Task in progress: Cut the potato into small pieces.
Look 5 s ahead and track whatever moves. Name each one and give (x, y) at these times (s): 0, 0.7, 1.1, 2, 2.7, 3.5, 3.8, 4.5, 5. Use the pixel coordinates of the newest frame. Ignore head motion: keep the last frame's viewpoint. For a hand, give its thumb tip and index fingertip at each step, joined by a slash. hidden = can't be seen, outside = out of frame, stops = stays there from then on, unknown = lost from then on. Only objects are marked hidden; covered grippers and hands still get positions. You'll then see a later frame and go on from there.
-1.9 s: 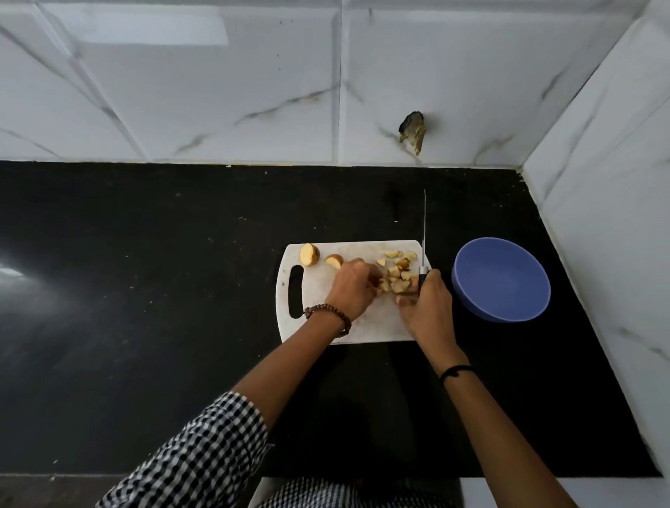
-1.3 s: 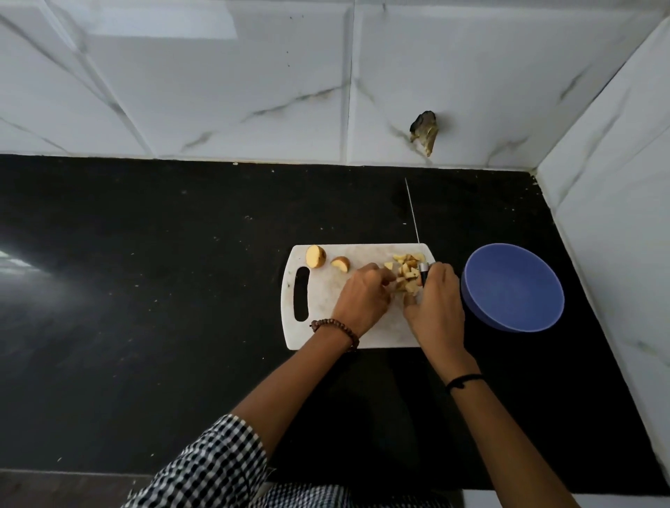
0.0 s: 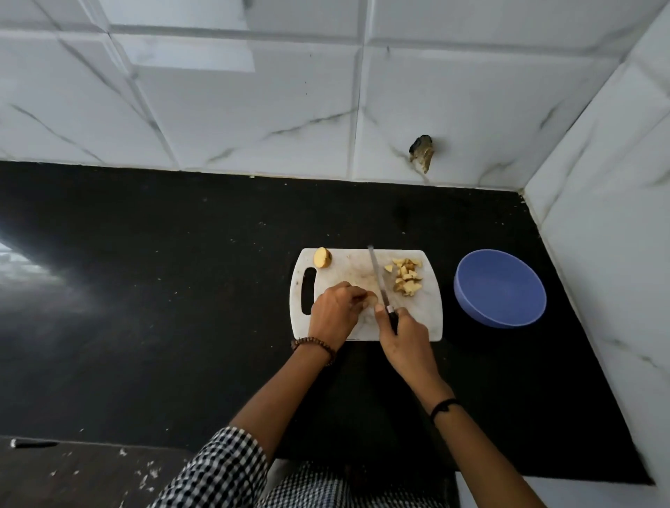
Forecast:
black-handled kitchen knife: (383, 291) (376, 302) (374, 306) (378, 328) (392, 324) (383, 260) (388, 260) (392, 257) (374, 264)
left hand: (365, 300)/(368, 291) (361, 292)/(357, 295) (364, 295)/(364, 292) (362, 295)/(360, 294) (367, 300)/(366, 288) (355, 299)/(366, 288) (358, 298)/(367, 287) (330, 278)/(334, 268) (362, 302)/(371, 290)
right hand: (377, 305)/(381, 321) (379, 320)/(375, 340) (372, 328)/(377, 340) (377, 350)/(383, 363) (388, 339)/(396, 365) (374, 301)/(389, 271) (371, 297)/(387, 277) (376, 295)/(390, 282) (377, 304)/(389, 270)

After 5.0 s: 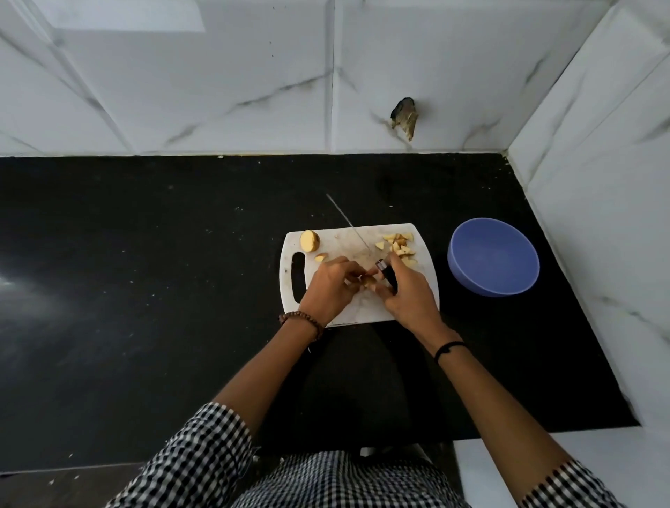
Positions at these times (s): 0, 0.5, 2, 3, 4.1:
black-handled kitchen knife: (365, 244) (379, 235) (376, 283) (388, 328) (378, 293)
right hand: (372, 286)/(381, 249) (373, 281)/(383, 255) (376, 298)/(378, 317) (392, 351)/(396, 367) (378, 308)/(380, 329)

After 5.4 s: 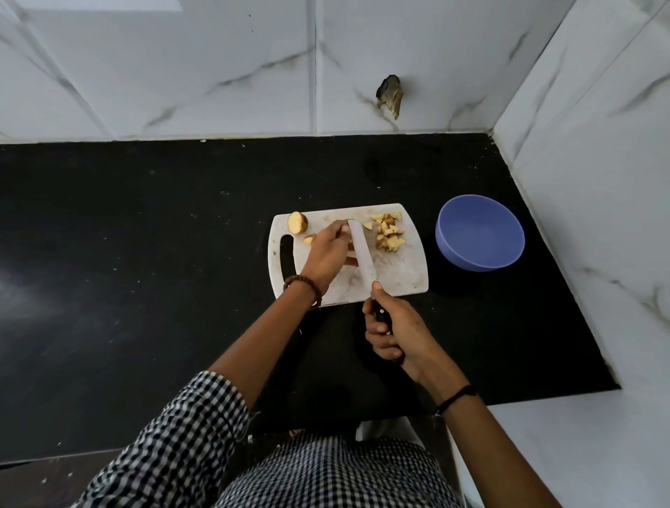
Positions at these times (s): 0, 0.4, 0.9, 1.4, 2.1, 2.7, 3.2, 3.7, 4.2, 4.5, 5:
black-handled kitchen knife: (367, 267) (385, 267) (383, 273) (372, 272) (370, 272) (369, 277) (383, 306) (380, 279) (370, 275) stops
left hand: (344, 231)/(357, 226) (350, 237)/(348, 233) (360, 269)/(359, 248) (355, 263)/(355, 255) (354, 263)/(353, 256) (355, 264)/(352, 258) (355, 264)/(355, 255) (350, 265)/(352, 238) (357, 262)/(341, 234) (356, 261)/(342, 236) (356, 262)/(344, 239)
right hand: (373, 284)/(363, 312) (388, 281)/(378, 308) (387, 290)/(379, 318) (375, 286)/(376, 309) (371, 289)/(373, 309) (370, 295)/(378, 310) (387, 330)/(395, 347) (381, 293)/(383, 316) (372, 290)/(379, 306) (371, 288)/(377, 305) (372, 296)/(380, 309)

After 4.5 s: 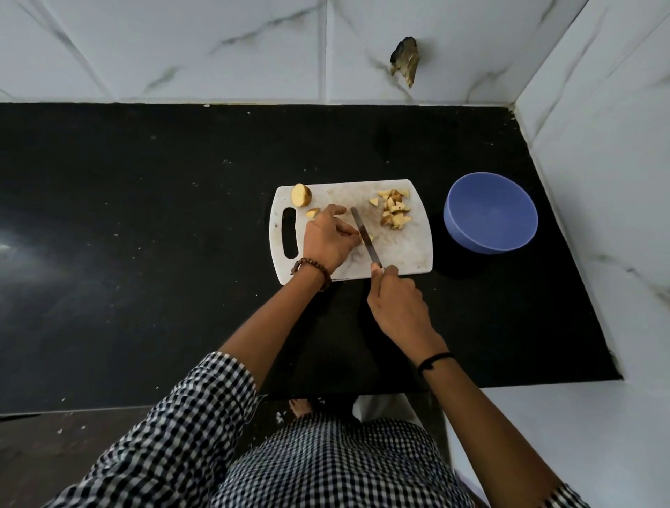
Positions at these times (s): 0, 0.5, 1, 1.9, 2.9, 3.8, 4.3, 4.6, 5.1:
black-handled kitchen knife: (372, 251) (371, 256) (383, 280) (382, 195) (416, 163) (358, 188) (384, 221) (363, 243) (360, 245)
potato wedge: (362, 239) (365, 238) (366, 238) (367, 239) (395, 205) hidden hidden hidden hidden
small skin-on potato chunk: (312, 213) (312, 213) (312, 213) (312, 213) (312, 213) (344, 228) (353, 238) stops
left hand: (359, 238)/(346, 211) (359, 239)/(348, 215) (358, 238)/(349, 217) (357, 239)/(365, 230) (375, 210)/(383, 196) (333, 232)/(342, 220) (352, 235)/(351, 229) (349, 238)/(349, 232) (346, 239)/(349, 235)
right hand: (373, 266)/(378, 284) (373, 274)/(381, 287) (386, 300)/(391, 321) (368, 246)/(383, 223) (394, 219)/(413, 194) (351, 230)/(359, 209) (371, 240)/(377, 259) (367, 260)/(365, 283) (358, 263)/(366, 275)

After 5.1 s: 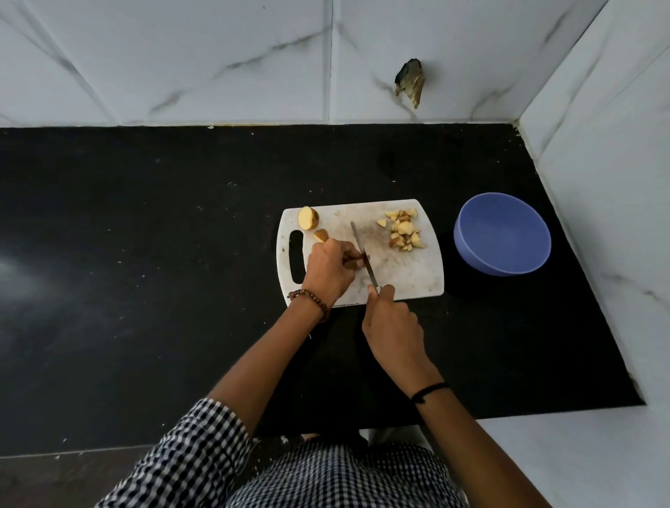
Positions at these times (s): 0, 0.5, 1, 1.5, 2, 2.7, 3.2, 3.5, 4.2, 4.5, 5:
black-handled kitchen knife: (370, 269) (371, 275) (381, 294) (394, 271) (398, 268) (391, 271) (399, 258) (405, 220) (403, 206) (345, 204) (338, 207)
small skin-on potato chunk: (361, 261) (361, 263) (362, 264) (369, 265) (373, 262) (368, 266) (371, 267) (387, 257) (393, 247) hidden hidden
skin-on potato wedge: (321, 235) (321, 235) (321, 235) (321, 235) (321, 235) (321, 235) (321, 235) (321, 235) (321, 235) (320, 240) (331, 247)
left hand: (355, 262)/(358, 258) (357, 264)/(360, 257) (357, 265)/(361, 259) (368, 265)/(369, 247) (373, 258)/(376, 253) (367, 267)/(372, 257) (369, 266)/(376, 257) (385, 255)/(388, 247) (390, 244)/(389, 238) (326, 243)/(316, 232) (329, 243)/(328, 245)
right hand: (368, 289)/(377, 300) (371, 295)/(379, 307) (380, 318)/(388, 331) (400, 292)/(399, 316) (402, 286)/(398, 310) (392, 288)/(384, 313) (378, 285)/(391, 291) (394, 261)/(404, 247) (395, 247)/(407, 234) (339, 244)/(350, 231) (336, 250)/(342, 236)

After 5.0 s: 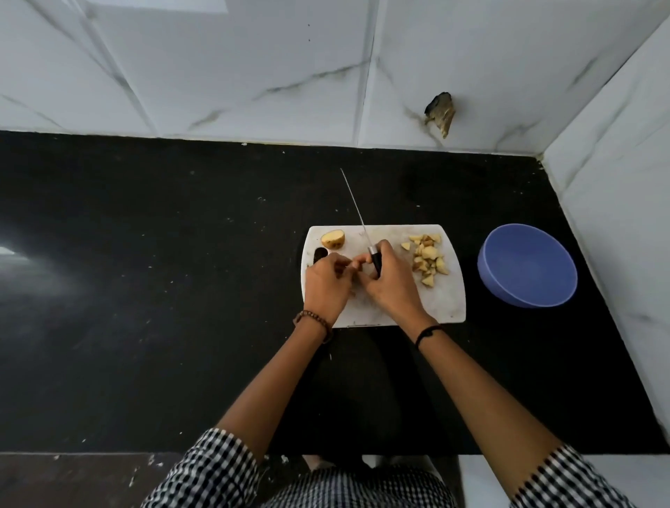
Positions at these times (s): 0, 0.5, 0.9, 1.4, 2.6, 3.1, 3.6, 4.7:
black-handled kitchen knife: (365, 228) (400, 270) (387, 288) (385, 289) (384, 295) (400, 329) (415, 261) (406, 269)
skin-on potato wedge: (355, 266) (376, 281) (374, 282) (373, 282) (375, 279) (377, 281) (378, 281) (384, 283)
left hand: (354, 263)/(352, 264) (371, 278)/(373, 276) (369, 280)/(370, 276) (368, 280)/(370, 275) (371, 277)/(373, 272) (377, 280)/(375, 277) (359, 275)/(379, 266) (380, 289)/(381, 278)
right hand: (360, 270)/(367, 256) (392, 287)/(393, 308) (390, 308)/(387, 328) (384, 311)/(388, 328) (380, 311)/(385, 330) (407, 352)/(413, 374) (391, 309)/(410, 293) (400, 289)/(404, 298)

